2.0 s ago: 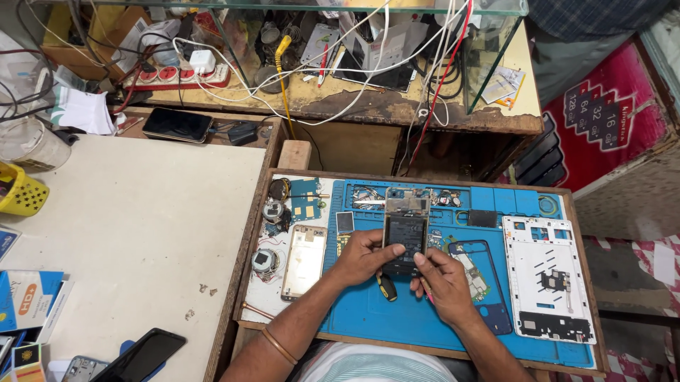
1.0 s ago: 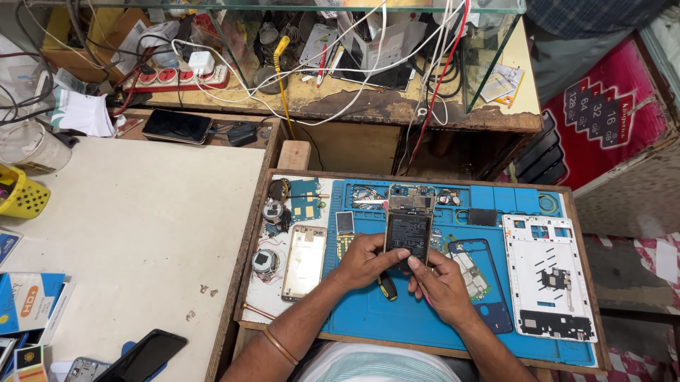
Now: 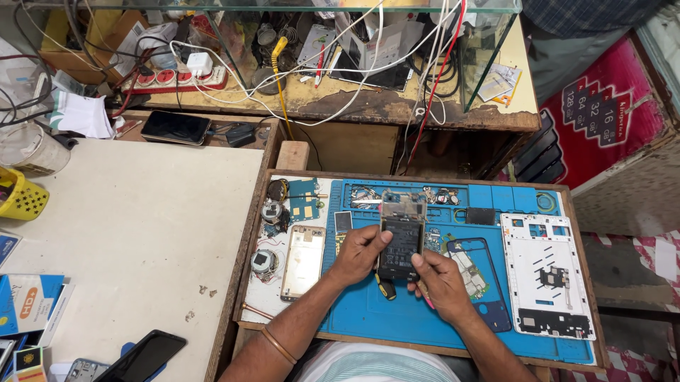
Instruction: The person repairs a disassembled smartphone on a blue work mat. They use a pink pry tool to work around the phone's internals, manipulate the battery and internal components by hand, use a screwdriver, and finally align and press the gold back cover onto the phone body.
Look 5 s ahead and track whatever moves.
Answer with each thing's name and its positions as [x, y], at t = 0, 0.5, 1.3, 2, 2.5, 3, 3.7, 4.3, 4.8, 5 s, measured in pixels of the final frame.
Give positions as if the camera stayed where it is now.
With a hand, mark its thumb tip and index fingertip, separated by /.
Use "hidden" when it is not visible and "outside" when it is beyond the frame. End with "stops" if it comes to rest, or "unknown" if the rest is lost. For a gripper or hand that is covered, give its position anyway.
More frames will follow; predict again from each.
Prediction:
opened smartphone with black battery: [402, 237] [403, 241] [401, 248] [393, 254] [397, 254] [403, 253] [404, 262] [402, 242] [439, 220] [458, 214]
pink pry tool: [423, 291] [384, 210] [382, 211] [380, 211] [381, 208] [389, 205] [390, 212] [379, 213] [434, 252] [445, 242]
left hand: [388, 235]/[396, 248] [392, 238]/[390, 251] [393, 236]/[393, 237] [393, 239]/[395, 226] [397, 242]/[399, 228] [396, 240]/[399, 247] [397, 244]/[398, 256] [397, 242]/[406, 239] [362, 213]/[363, 212] [364, 212]/[362, 211]
right hand: [416, 258]/[402, 264] [419, 255]/[405, 265] [412, 259]/[403, 262] [402, 267]/[398, 270] [407, 264]/[400, 266] [421, 255]/[410, 267] [420, 259]/[404, 257] [414, 255]/[401, 259] [442, 244]/[430, 245] [460, 236]/[445, 240]

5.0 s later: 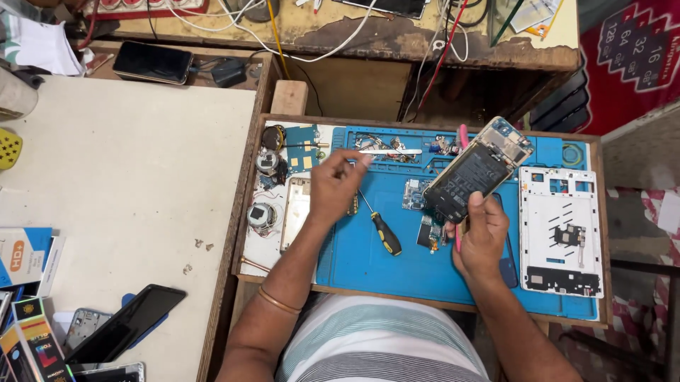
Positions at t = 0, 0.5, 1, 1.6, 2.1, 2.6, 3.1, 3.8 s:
opened smartphone with black battery: [477, 171] [479, 173] [472, 176] [478, 175] [471, 172] [442, 179] [432, 163] [428, 177]
pink pry tool: [460, 202] [466, 202] [461, 205] [462, 204] [458, 198] [453, 245] [446, 230] [447, 239]
black and yellow screwdriver: [381, 226] [398, 223] [377, 223] stops
left hand: [371, 167]/[368, 165] [405, 261]/[401, 230] [383, 226]/[370, 192] [390, 163]/[393, 144] [304, 119]/[322, 112] [424, 167]/[426, 154] [415, 153]/[416, 143] [429, 177]/[436, 172]
right hand: [477, 195]/[460, 199] [481, 199]/[462, 203] [475, 202]/[456, 202] [478, 202]/[459, 203] [468, 199]/[452, 198] [452, 202]/[436, 204] [441, 197]/[437, 204] [441, 202]/[431, 207]

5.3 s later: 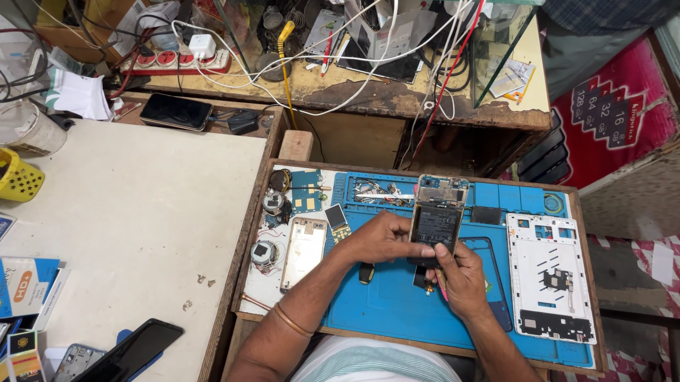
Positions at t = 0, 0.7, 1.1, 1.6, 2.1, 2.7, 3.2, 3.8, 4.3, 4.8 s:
opened smartphone with black battery: [437, 220] [433, 229] [425, 233] [425, 246] [426, 251] [416, 233] [409, 236] [409, 235] [423, 226] [424, 229]
pink pry tool: [441, 283] [441, 287] [440, 290] [441, 277] [439, 279] [435, 291] [433, 294] [432, 294] [440, 284] [443, 287]
left hand: [426, 251]/[424, 248] [422, 230]/[414, 244] [416, 219]/[424, 219] [421, 230]/[418, 240] [421, 231]/[427, 238] [414, 218]/[414, 192] [413, 219]/[407, 195] [414, 219]/[408, 193] [419, 217]/[420, 215] [419, 215]/[417, 244]
right hand: [439, 249]/[427, 250] [444, 249]/[426, 248] [437, 250]/[420, 250] [446, 249]/[430, 248] [440, 250]/[423, 253] [421, 257]/[419, 260] [416, 260]/[414, 263] [416, 260]/[414, 262] [433, 249]/[425, 252] [437, 249]/[428, 255]

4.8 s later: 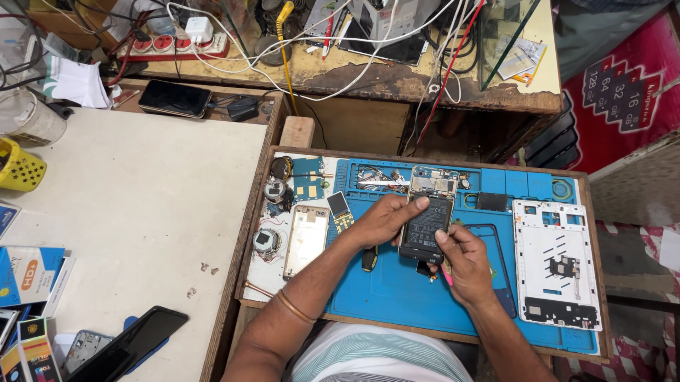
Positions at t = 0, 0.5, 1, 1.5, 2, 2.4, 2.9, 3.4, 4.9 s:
opened smartphone with black battery: [428, 213] [429, 214] [427, 210] [435, 206] [439, 204] [438, 204] [436, 201] [446, 197] [432, 208]
pink pry tool: [446, 272] [447, 274] [445, 275] [446, 269] [446, 267] [448, 268] [439, 260] [443, 252] [441, 266]
left hand: [422, 200]/[421, 229] [423, 201]/[424, 229] [421, 198]/[422, 225] [433, 227]/[421, 243] [433, 223]/[416, 249] [433, 223]/[421, 246] [432, 222]/[422, 245] [427, 212]/[420, 229] [426, 207]/[421, 230]

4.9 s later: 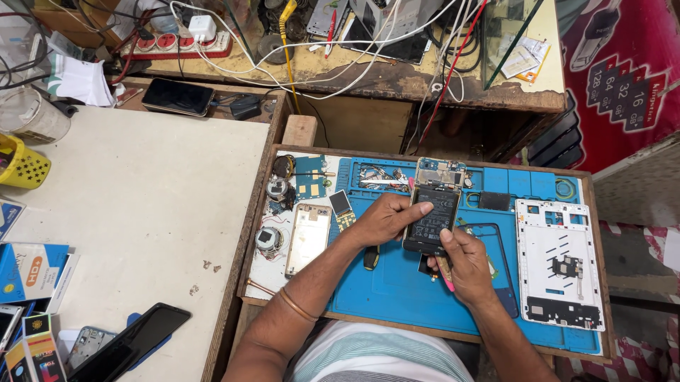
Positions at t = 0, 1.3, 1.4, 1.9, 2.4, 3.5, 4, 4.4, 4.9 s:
opened smartphone with black battery: [433, 207] [408, 185] [407, 184] [427, 208] [422, 210] [424, 204] [422, 196] [423, 197] [420, 204]
pink pry tool: [442, 265] [440, 271] [442, 271] [447, 262] [448, 266] [452, 219] [449, 255] [449, 256] [450, 222]
left hand: [428, 206]/[423, 228] [414, 191]/[422, 191] [413, 191]/[420, 191] [431, 225]/[439, 220] [425, 209]/[430, 198] [432, 227]/[435, 216] [434, 219]/[437, 176] [432, 221]/[435, 211] [429, 224]/[438, 197]
right hand: [447, 233]/[428, 240] [432, 242]/[427, 243] [435, 240]/[430, 240] [443, 232]/[439, 234] [442, 234]/[438, 234] [456, 222]/[449, 222] [440, 227]/[433, 221] [439, 228]/[433, 221] [453, 224]/[445, 226]

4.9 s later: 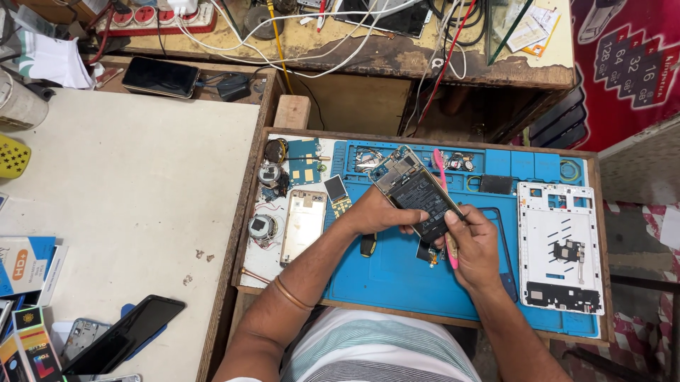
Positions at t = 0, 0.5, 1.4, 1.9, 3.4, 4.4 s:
opened smartphone with black battery: [416, 194] [412, 198] [431, 191] [428, 199] [425, 209] [426, 216]
pink pry tool: [447, 212] [442, 233] [449, 252] [437, 260] [441, 270] [443, 255]
left hand: [426, 216]/[435, 187] [427, 211]/[431, 189] [431, 212]/[433, 202] [424, 197]/[434, 199] [418, 187]/[419, 209] [423, 194]/[431, 207]
right hand: [450, 214]/[443, 217] [444, 219]/[436, 227] [453, 216]/[440, 224] [435, 226]/[421, 226] [433, 229]/[419, 226] [444, 219]/[427, 220]

